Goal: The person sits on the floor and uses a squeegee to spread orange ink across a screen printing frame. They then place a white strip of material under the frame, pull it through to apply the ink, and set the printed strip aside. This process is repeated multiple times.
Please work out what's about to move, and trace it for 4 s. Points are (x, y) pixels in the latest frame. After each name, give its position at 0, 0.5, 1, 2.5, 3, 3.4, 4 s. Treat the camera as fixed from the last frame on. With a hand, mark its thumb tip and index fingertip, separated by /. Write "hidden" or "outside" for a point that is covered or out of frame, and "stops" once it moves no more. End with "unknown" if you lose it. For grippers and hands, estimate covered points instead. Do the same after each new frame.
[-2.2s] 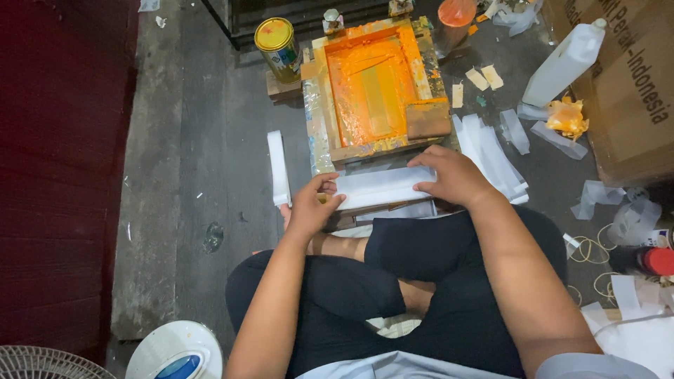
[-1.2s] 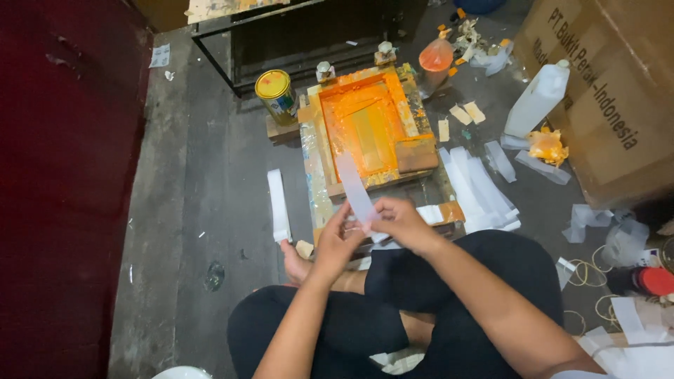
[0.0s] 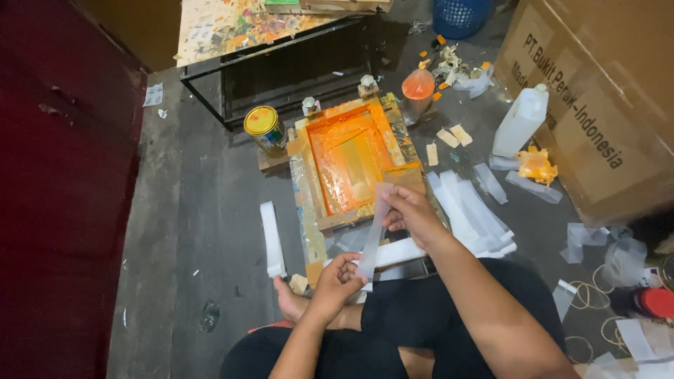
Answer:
translucent white strip: (375, 234) (372, 227) (373, 228) (369, 228) (369, 241) (372, 236) (356, 206)
wooden screen printing frame with orange ink: (354, 161) (354, 161) (354, 161) (354, 161) (350, 158) (347, 146) (336, 122)
wooden squeegee: (404, 178) (404, 178) (404, 178) (404, 178) (396, 179) (399, 153) (386, 109)
left hand: (366, 279)/(363, 259) (364, 266)/(361, 260) (360, 263)/(361, 254) (350, 270)/(349, 257) (344, 281)/(344, 266) (342, 279)/(343, 263) (348, 232)/(345, 224)
right hand: (383, 195)/(381, 200) (382, 185)/(379, 189) (392, 175)/(377, 173) (393, 191)/(389, 167) (392, 205)/(380, 179) (387, 184)/(384, 162) (375, 135)/(375, 114)

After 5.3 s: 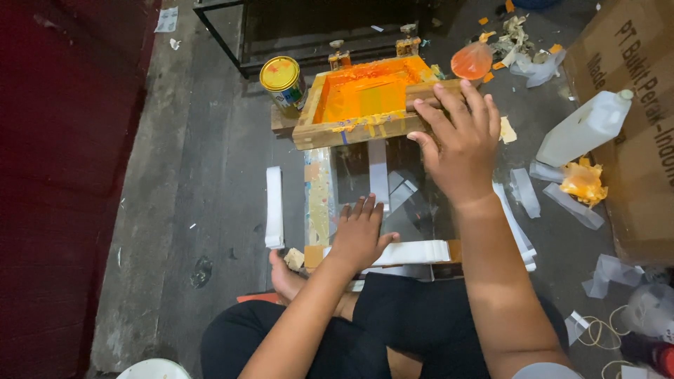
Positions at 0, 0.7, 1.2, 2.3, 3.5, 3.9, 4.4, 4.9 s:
translucent white strip: (378, 172) (377, 174) (380, 205) hidden hidden hidden hidden hidden
wooden screen printing frame with orange ink: (368, 101) (368, 102) (376, 133) (372, 142) stops
wooden squeegee: (428, 97) (427, 101) (422, 167) (376, 130) (367, 139) (361, 130) (378, 187) (363, 133)
left hand: (398, 232)/(380, 206) (397, 232)/(381, 209) (319, 222)/(298, 195) (323, 204)/(314, 188) (329, 206)/(322, 190) stops
right hand: (409, 132)/(416, 106) (410, 136)/(417, 111) (417, 198)/(410, 149) (376, 140)/(361, 123) (370, 148)/(366, 139) (363, 140)/(358, 128) (386, 197)/(380, 196) (364, 147)/(354, 125)

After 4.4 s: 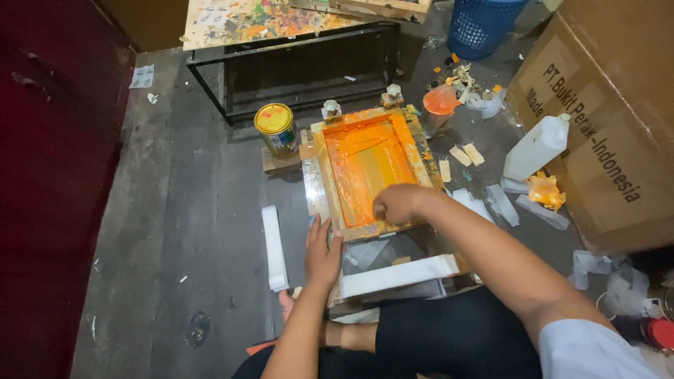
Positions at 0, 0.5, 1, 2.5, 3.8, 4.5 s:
wooden squeegee: (383, 212) (359, 165) (384, 217) (364, 154) (358, 163) (372, 195)
right hand: (394, 219)/(386, 220) (362, 177)/(350, 159) (389, 225)/(384, 226) (373, 161)/(357, 152) (364, 172)/(352, 156) (380, 197)/(370, 201)

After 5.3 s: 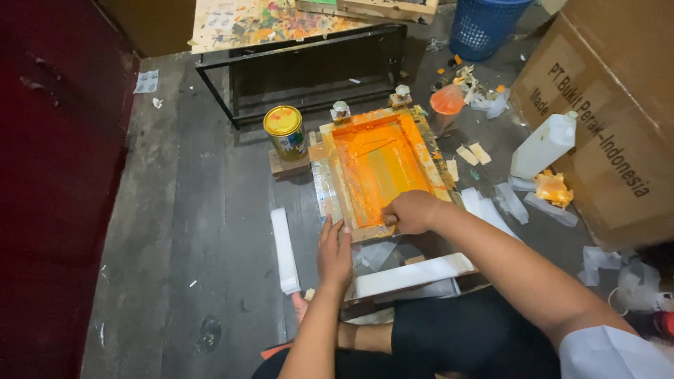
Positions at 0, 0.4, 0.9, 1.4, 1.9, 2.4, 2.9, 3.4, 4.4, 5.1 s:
wooden squeegee: (393, 218) (374, 170) (373, 178) (392, 202) (373, 168) (390, 213) (369, 166) (378, 189) (371, 180) (368, 169)
right hand: (401, 227)/(398, 227) (384, 177)/(373, 176) (382, 193)/(374, 179) (397, 207)/(390, 206) (376, 185)/(367, 160) (399, 220)/(393, 218) (375, 174)/(365, 167) (386, 204)/(369, 180) (379, 198)/(365, 173) (376, 183)/(364, 167)

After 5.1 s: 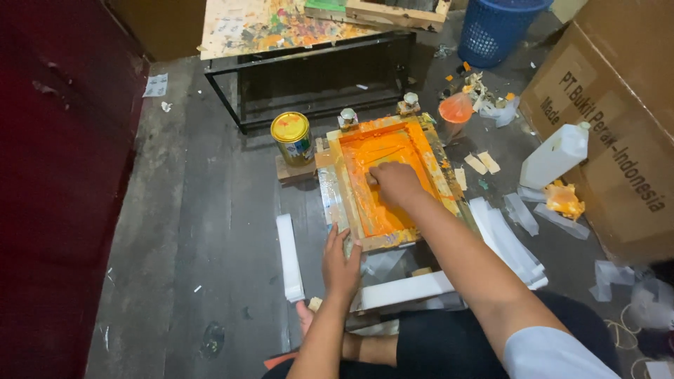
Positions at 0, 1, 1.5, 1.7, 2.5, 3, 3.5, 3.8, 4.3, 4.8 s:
translucent white strip: hidden hidden hidden hidden hidden (470, 210) (470, 210) (470, 210) (470, 200) (448, 210)
wooden screen printing frame with orange ink: (390, 181) (390, 181) (390, 181) (390, 181) (394, 179) (397, 171) (404, 153) (404, 150) (406, 148) (409, 149)
wooden squeegee: (376, 178) (485, 181) (489, 187) (484, 186) (486, 191) (510, 179) (564, 152) (556, 155) (571, 148) (598, 146)
left hand: (359, 242)/(350, 230) (360, 239)/(351, 230) (363, 236)/(354, 227) (364, 237)/(354, 228) (346, 236)/(355, 227) (345, 248)/(344, 226) (348, 250)/(345, 227) (349, 253)/(345, 228) (415, 249)/(415, 231) (406, 256)/(408, 248)
right hand: (384, 192)/(371, 175) (465, 206)/(445, 193) (451, 228)/(437, 209) (449, 234)/(433, 209) (442, 236)/(432, 209) (450, 226)/(442, 194) (458, 189)/(469, 160) (457, 182)/(471, 152) stops

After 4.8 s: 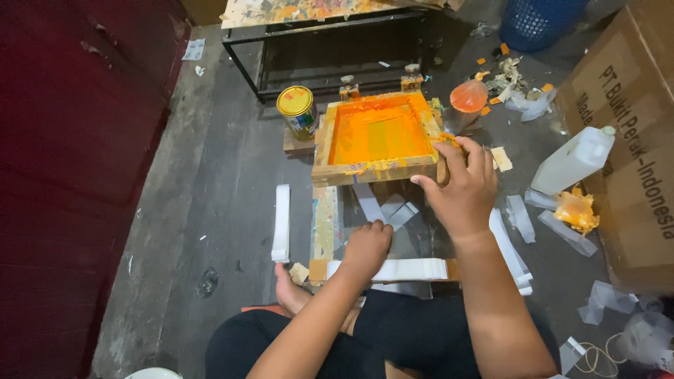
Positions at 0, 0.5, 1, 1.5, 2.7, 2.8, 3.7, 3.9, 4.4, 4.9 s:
translucent white strip: (368, 202) (385, 245) (354, 246) (333, 225) (344, 229) (349, 232) (334, 233) (336, 229) (337, 226) (335, 208)
wooden screen printing frame with orange ink: (379, 137) (380, 154) (384, 165) (378, 165) stops
wooden squeegee: (445, 160) (440, 193) (425, 211) (408, 206) (416, 207) stops
left hand: (379, 242)/(384, 234) (348, 263)/(361, 244) (313, 248)/(314, 237) (317, 244)/(315, 231) (327, 261)/(330, 236) (326, 262)/(329, 238) (319, 251)/(318, 246) (320, 254)/(321, 248) (324, 252)/(323, 242) (324, 248)/(321, 235)
right hand: (419, 175)/(438, 145) (421, 211)/(420, 176) (416, 228)/(410, 197) (393, 229)/(392, 195) (393, 188)/(391, 183) (398, 188)/(396, 181) (395, 201)/(393, 195) (394, 203)/(392, 196) (389, 195)/(392, 180) (360, 209)/(361, 206)

